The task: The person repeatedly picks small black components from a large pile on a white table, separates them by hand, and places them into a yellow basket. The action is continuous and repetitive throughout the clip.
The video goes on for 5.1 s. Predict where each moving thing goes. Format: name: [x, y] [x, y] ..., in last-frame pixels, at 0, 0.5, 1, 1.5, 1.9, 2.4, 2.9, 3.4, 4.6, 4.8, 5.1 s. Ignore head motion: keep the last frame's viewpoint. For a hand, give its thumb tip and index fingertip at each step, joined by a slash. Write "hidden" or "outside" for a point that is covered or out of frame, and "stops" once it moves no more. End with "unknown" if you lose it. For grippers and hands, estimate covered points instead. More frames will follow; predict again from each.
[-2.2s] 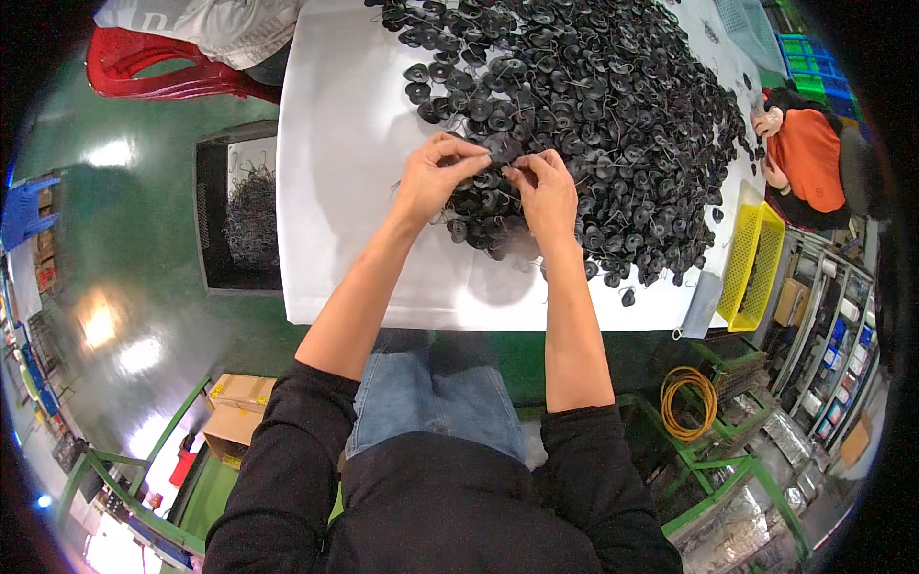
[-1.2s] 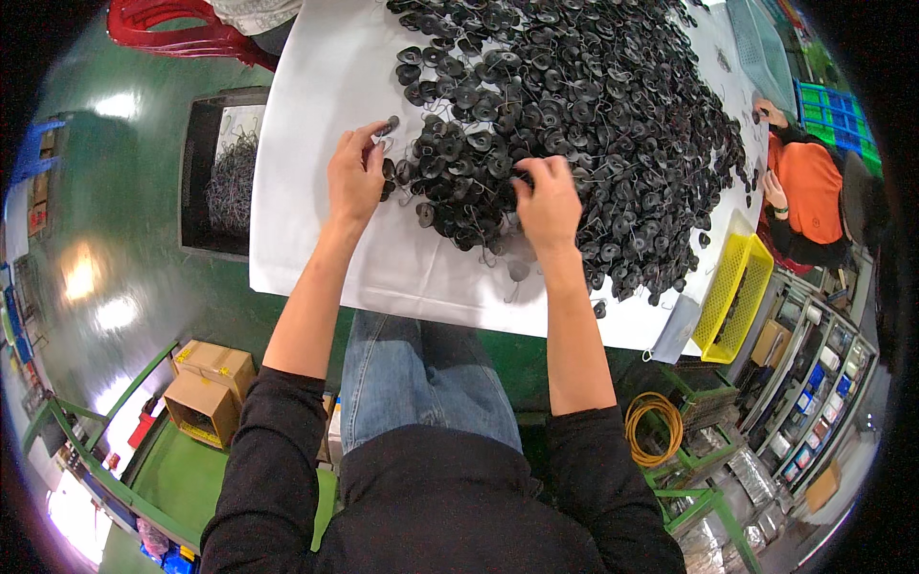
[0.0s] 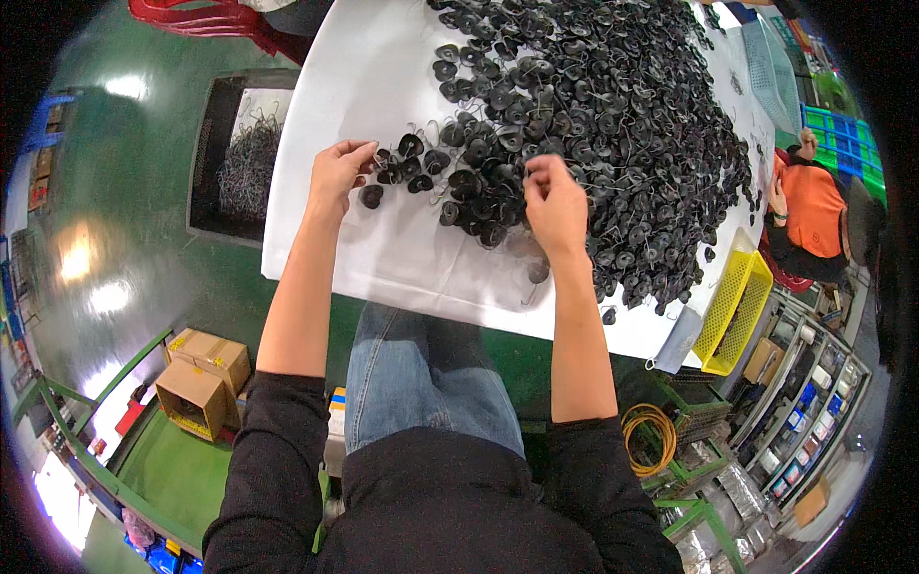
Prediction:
left hand: [377, 147]/[377, 149] [412, 146]/[404, 140] [427, 135]/[408, 117] [415, 123]/[411, 119] [377, 122]/[380, 113] [369, 140]/[370, 142] [436, 178]/[423, 171] [413, 144]/[403, 151] [461, 159]/[470, 154] [464, 155]/[471, 151] [459, 161]/[465, 161]
right hand: [528, 182]/[532, 168] [507, 170]/[510, 150] [509, 163]/[511, 145] [468, 135]/[475, 127] [452, 131]/[462, 127] [446, 125]/[452, 113] [475, 134]/[482, 126] [502, 164]/[509, 155] [494, 147]/[500, 134] [494, 153]/[498, 144] [485, 162]/[488, 151]

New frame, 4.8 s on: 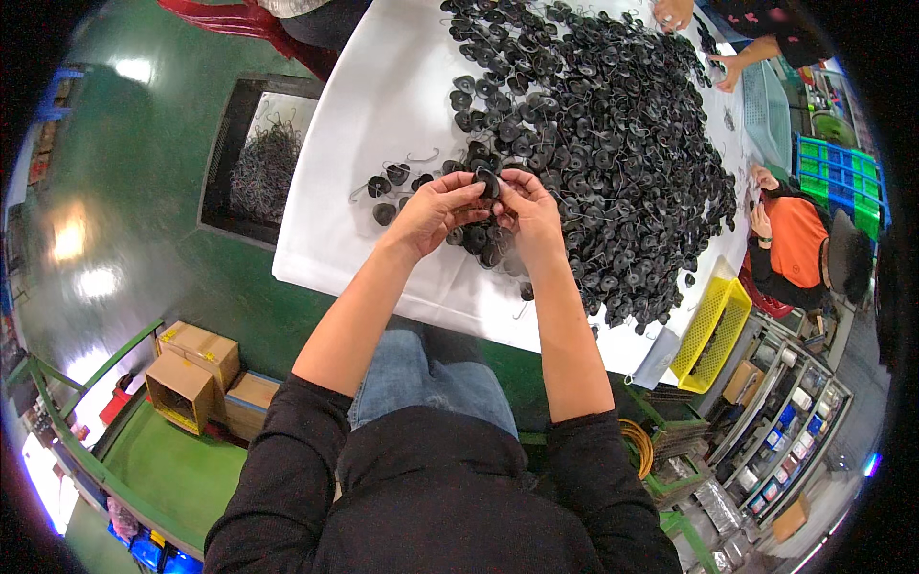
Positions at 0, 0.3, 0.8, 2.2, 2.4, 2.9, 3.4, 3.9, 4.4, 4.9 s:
black plastic disc: [487, 184] [483, 198] [422, 189] hidden hidden hidden hidden hidden hidden hidden
left hand: [475, 183]/[481, 180] [470, 188]/[474, 188] [435, 184]/[428, 174] [402, 177]/[403, 166] [378, 167]/[375, 154] [380, 170]/[383, 169] [394, 199]/[381, 195] [375, 196]/[372, 215] [387, 168]/[371, 157] [483, 206]/[485, 162]
right hand: [501, 182]/[504, 175] [492, 190]/[495, 180] [475, 206]/[477, 193] [485, 158]/[487, 154] [494, 148]/[501, 140] [430, 178]/[431, 172] [409, 191]/[416, 173] [480, 171]/[477, 165] [509, 187]/[509, 175] [505, 191]/[506, 186]

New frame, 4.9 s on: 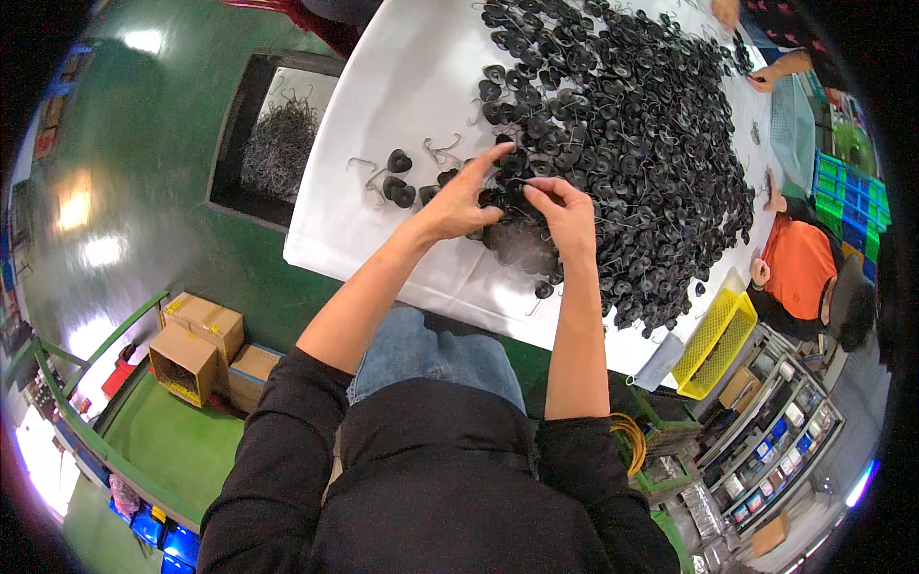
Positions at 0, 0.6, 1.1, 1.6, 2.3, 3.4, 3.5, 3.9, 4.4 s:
black plastic disc: [517, 191] [516, 191] [497, 192] [499, 188] [494, 190] [488, 202] [481, 203] [493, 212] hidden
left hand: [506, 204]/[511, 159] [502, 185]/[505, 179] [486, 173]/[484, 173] [478, 176]/[481, 175] [481, 193]/[483, 190] [475, 189]/[468, 185] [473, 189]/[464, 183] [480, 181]/[471, 173] [494, 157]/[483, 143]
right hand: [529, 189]/[530, 184] [531, 192]/[530, 184] [511, 199]/[515, 190] [518, 189]/[521, 181] [505, 187]/[507, 177] [504, 200]/[505, 190] [496, 204]/[498, 198] [497, 205]/[504, 203] [514, 171]/[527, 169]

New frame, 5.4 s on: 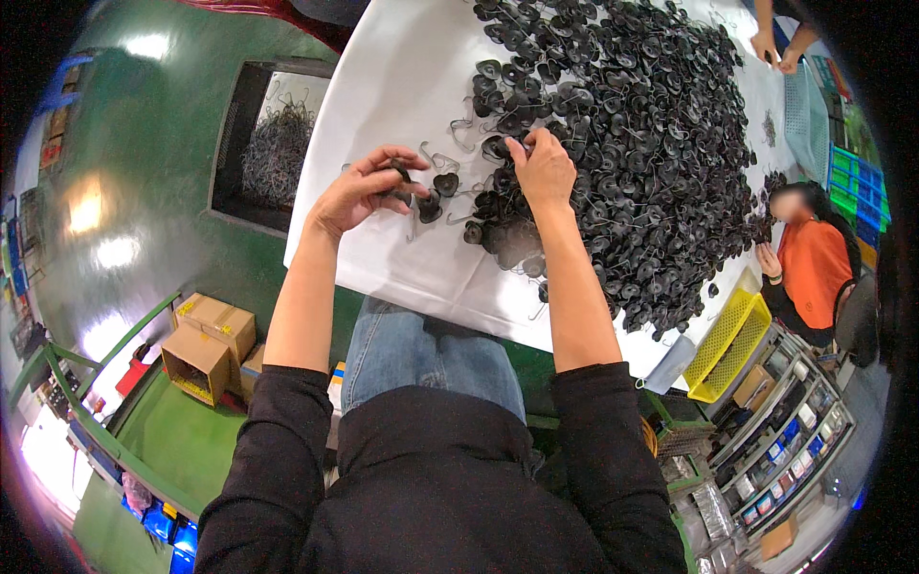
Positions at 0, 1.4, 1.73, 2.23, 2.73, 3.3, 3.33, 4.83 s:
black plastic disc: [394, 165] [394, 165] [394, 165] [384, 166] [374, 167] [392, 163] [391, 164] hidden
black plastic disc: hidden [475, 123] [457, 136] [420, 147] [380, 163] [395, 168] [394, 169] [568, 209]
left hand: [400, 159]/[407, 165] [485, 125]/[464, 112] [451, 130]/[447, 132] [448, 137]/[432, 135] [374, 139]/[387, 145] [401, 166]/[382, 157] [402, 168]/[383, 161] [593, 212]/[597, 203]
right hand: [509, 142]/[530, 140] [523, 164]/[526, 166] [554, 172]/[544, 175] [465, 173]/[482, 162] [468, 187]/[474, 192] [435, 213]/[443, 209] [447, 211]/[452, 208] [611, 189]/[588, 174]

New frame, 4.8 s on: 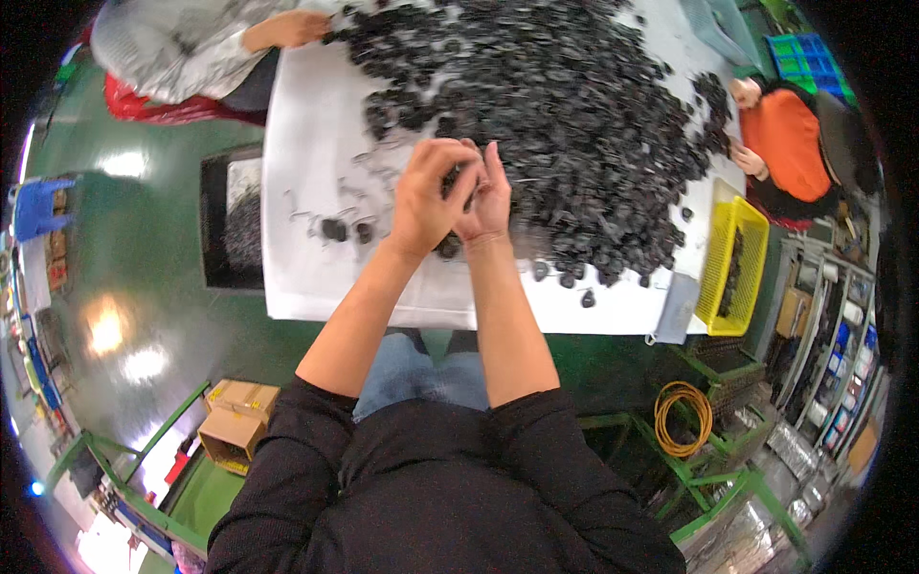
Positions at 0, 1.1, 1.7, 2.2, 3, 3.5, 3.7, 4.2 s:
black plastic disc: [333, 230] [333, 230] [338, 228] [379, 219] hidden hidden hidden hidden
black plastic disc: [363, 231] [363, 231] [363, 231] [383, 225] hidden hidden hidden hidden
left hand: [472, 170]/[467, 159] [452, 196]/[452, 184] [351, 233]/[331, 217] [366, 250]/[346, 221] [266, 226]/[254, 209] [361, 234]/[353, 212] [415, 219]/[407, 200] [344, 204]/[337, 203]
right hand: [499, 148]/[471, 144] [729, 248]/[738, 252] [372, 236]/[366, 221] [395, 190]/[381, 202] [447, 198]/[450, 196] [415, 174]/[427, 172] [450, 186]/[463, 180] [433, 204]/[440, 202]

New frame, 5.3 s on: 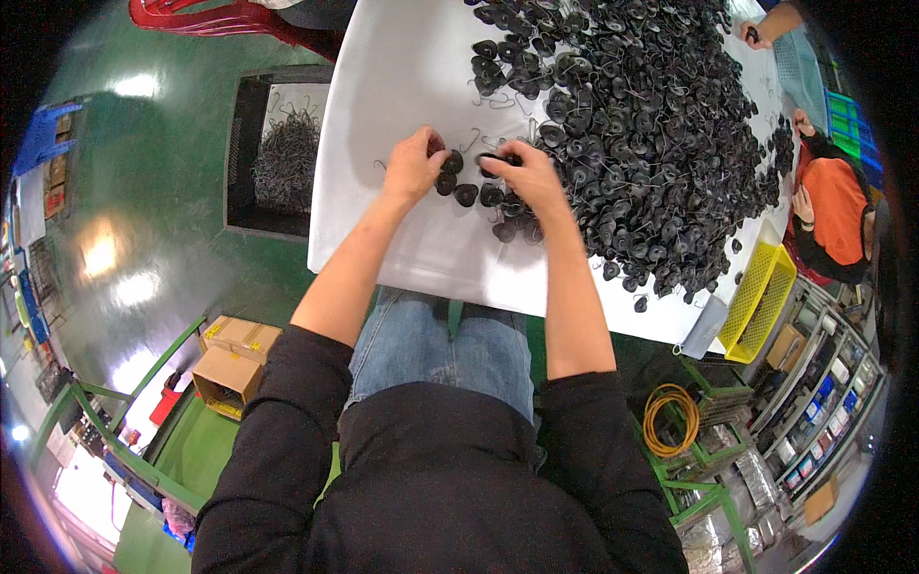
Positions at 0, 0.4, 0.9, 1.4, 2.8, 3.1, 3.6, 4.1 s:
black plastic disc: hidden hidden hidden hidden [438, 181] [437, 186] [443, 201] [451, 217]
black plastic disc: hidden hidden hidden hidden [463, 190] [463, 190] [460, 187] [458, 213]
black plastic disc: hidden hidden hidden hidden [504, 280] [496, 251] hidden hidden
left hand: [448, 160]/[439, 144] [484, 224]/[489, 212] [452, 178]/[445, 169] [466, 158]/[460, 142] [442, 177]/[423, 171] [448, 190]/[437, 188] [470, 195]/[448, 177] [465, 192]/[471, 193]
right hand: [490, 166]/[502, 165] [557, 179]/[546, 188] [487, 218]/[494, 205] [500, 207]/[509, 205] [496, 285]/[513, 272] [505, 263]/[512, 254] [499, 241]/[508, 227] [504, 233]/[514, 227]

